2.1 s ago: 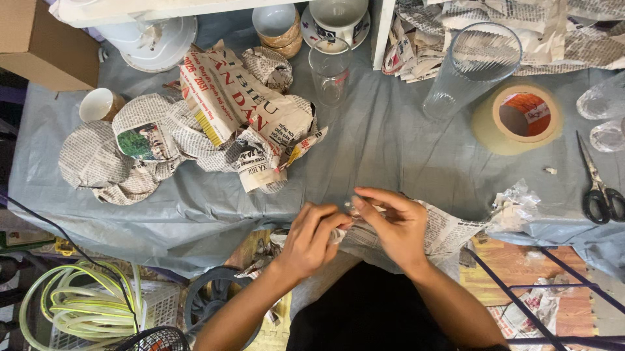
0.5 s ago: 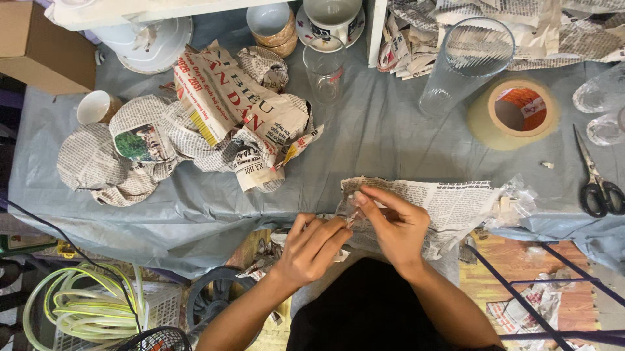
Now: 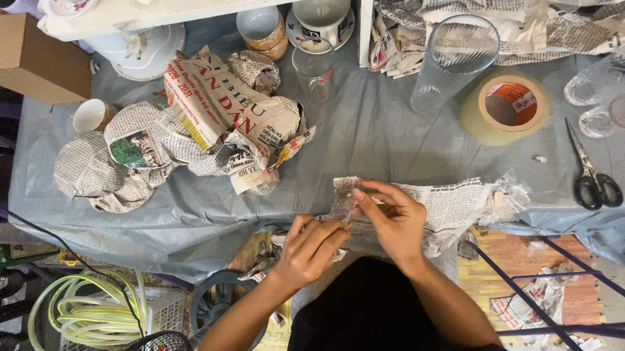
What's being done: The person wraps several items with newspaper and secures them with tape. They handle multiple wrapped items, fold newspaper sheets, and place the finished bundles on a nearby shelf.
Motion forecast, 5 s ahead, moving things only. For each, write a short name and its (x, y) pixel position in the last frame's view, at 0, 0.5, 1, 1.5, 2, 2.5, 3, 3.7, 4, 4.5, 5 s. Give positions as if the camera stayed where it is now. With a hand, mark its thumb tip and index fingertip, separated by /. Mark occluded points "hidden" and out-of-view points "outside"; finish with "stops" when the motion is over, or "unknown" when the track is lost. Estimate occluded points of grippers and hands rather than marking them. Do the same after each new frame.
black-and-white newspaper sheet: (430, 210) (433, 224) (386, 226) (384, 224) (367, 208) (377, 180) (395, 169) (395, 190) (397, 189) (399, 211) (399, 186)
scrap of clear tape: (349, 208) (358, 206) (472, 226) (500, 216) hidden hidden hidden hidden hidden hidden hidden
left hand: (337, 238)/(342, 229) (342, 233)/(344, 225) (318, 209)/(304, 188) (293, 213)/(285, 200) (276, 177)/(285, 168) (305, 193)/(269, 151) (365, 219)/(353, 222) (382, 210)/(379, 167) (382, 210)/(380, 167) (355, 228)/(367, 190) (346, 201)/(337, 202)
right hand: (361, 198)/(363, 182) (370, 197)/(374, 179) (478, 232)/(495, 216) (503, 222)/(504, 217) (375, 276)/(384, 241) (351, 209)/(358, 167) (337, 215)/(343, 180) (401, 230)/(395, 194) (468, 236)/(448, 197) (447, 237)/(425, 213) (441, 201)/(452, 206)

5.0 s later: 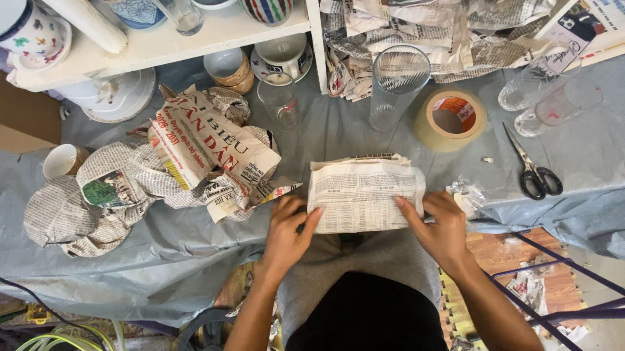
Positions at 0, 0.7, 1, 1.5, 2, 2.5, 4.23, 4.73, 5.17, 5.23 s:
black-and-white newspaper sheet: (365, 195) (360, 189) (358, 200) (348, 208) (325, 204) (325, 205) (454, 15) hidden hidden hidden
left hand: (321, 214)/(314, 216) (325, 213)/(336, 182) (317, 216)/(335, 199) (346, 228)/(348, 197) (304, 234)/(319, 205) (340, 243)/(342, 208) (393, 3)/outside (397, 18)/outside (357, 103)/(359, 79) (356, 130)/(358, 107)
right hand: (402, 204)/(412, 207) (345, 214)/(352, 171) (371, 250)/(384, 191) (387, 232)/(380, 225) (327, 187)/(323, 178) (342, 198)/(317, 184) (489, 24)/(477, 23) unknown

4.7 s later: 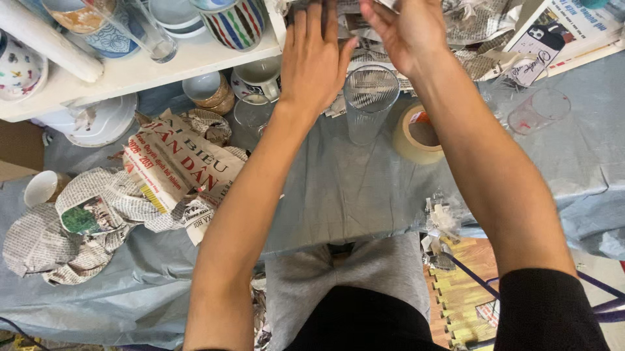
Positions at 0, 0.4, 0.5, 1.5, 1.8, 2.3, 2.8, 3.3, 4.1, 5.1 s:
tall ribbed glass: (369, 102) (369, 102) (369, 102) (346, 113) stops
crumpled newspaper with red headline: (186, 164) (186, 164) (186, 164) (186, 164) (186, 164) (186, 164) (183, 160) (227, 147) (210, 151) (328, 283)
newspaper-wrapped cup with bold black print: (200, 221) (200, 221) (200, 221) (200, 221) (200, 221) (200, 221) (211, 223) (237, 238) (267, 267) (217, 219)
left hand: (359, 33)/outside (325, 114)/(325, 91) (326, 140)/(326, 119) (303, 138)/(267, 106) (312, 153)/(299, 130) (234, 226)/(187, 216) (244, 229)/(195, 212) (251, 253)/(223, 216) (275, 270)/(257, 238) (336, 316)/(321, 258)

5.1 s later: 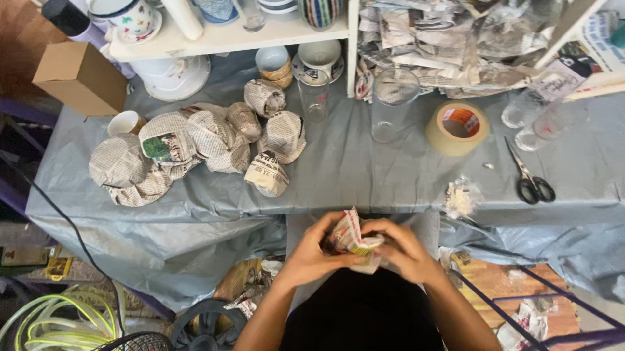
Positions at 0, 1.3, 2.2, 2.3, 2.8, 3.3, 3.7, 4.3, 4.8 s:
crumpled newspaper with red headline: (353, 240) (158, 85) stops
newspaper-wrapped cup with bold black print: (267, 174) (267, 174) (364, 161) (371, 160) (372, 166) (378, 171) (356, 184) (369, 182) (364, 177)
left hand: (359, 262)/(353, 216) (219, 132)/(212, 122) (356, 188)/(350, 166) (364, 185)/(359, 165) (367, 184)/(363, 159) (369, 188)/(371, 164) (344, 158)/(342, 146) (358, 171)/(357, 153) (367, 203)/(364, 180)
right hand: (377, 254)/(365, 233) (298, 199)/(303, 172) (366, 170)/(362, 152) (376, 168)/(376, 143) (380, 176)/(381, 144) (399, 166)/(370, 168) (384, 179)/(359, 183) (385, 173)/(366, 177) (379, 170)/(363, 165)

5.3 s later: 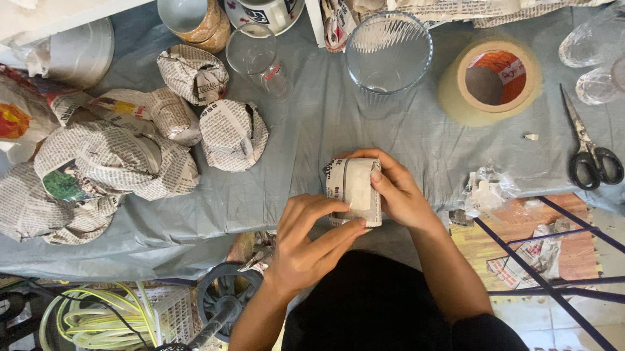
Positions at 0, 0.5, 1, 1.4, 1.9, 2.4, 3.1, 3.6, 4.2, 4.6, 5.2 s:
newspaper-wrapped cup with bold black print: (354, 190) (360, 187) (361, 189) (360, 189) (354, 187) (357, 185) (342, 184) stops
left hand: (362, 233)/(362, 223) (361, 223)/(362, 207) (357, 217)/(359, 211) (359, 224)/(357, 215) (353, 223)/(349, 214) (359, 228)/(327, 182) (347, 212)/(320, 176) (349, 212)/(322, 180) stops
right hand: (372, 170)/(350, 159) (376, 157)/(354, 148) (376, 155)/(347, 154) (375, 160)/(349, 156) (359, 196)/(350, 151) (360, 194)/(364, 151) (335, 219)/(342, 206) (340, 216)/(345, 209) (338, 219)/(346, 210) (338, 219)/(347, 213) (345, 216)/(351, 209)

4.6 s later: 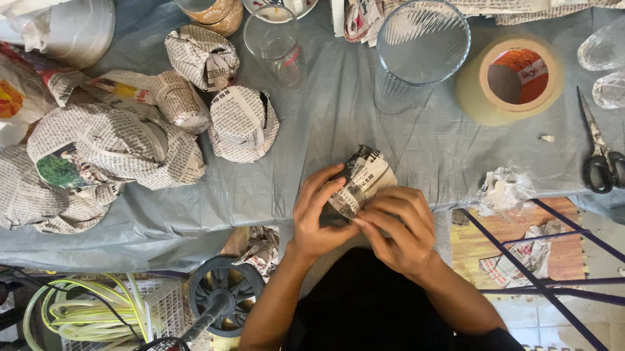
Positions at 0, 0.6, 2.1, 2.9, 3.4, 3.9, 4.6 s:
newspaper-wrapped cup with bold black print: (360, 182) (360, 184) (360, 193) (358, 194) stops
left hand: (364, 211)/(341, 179) (364, 210)/(342, 179) (359, 222)/(351, 196) (355, 219)/(355, 199) (356, 220)/(365, 208) (356, 218)/(361, 204) (360, 218)/(358, 196)
right hand: (354, 217)/(364, 211) (360, 214)/(367, 207) (368, 228)/(365, 203) (374, 228)/(369, 203) (373, 225)/(374, 209) (375, 223)/(371, 209) (379, 222)/(370, 209)

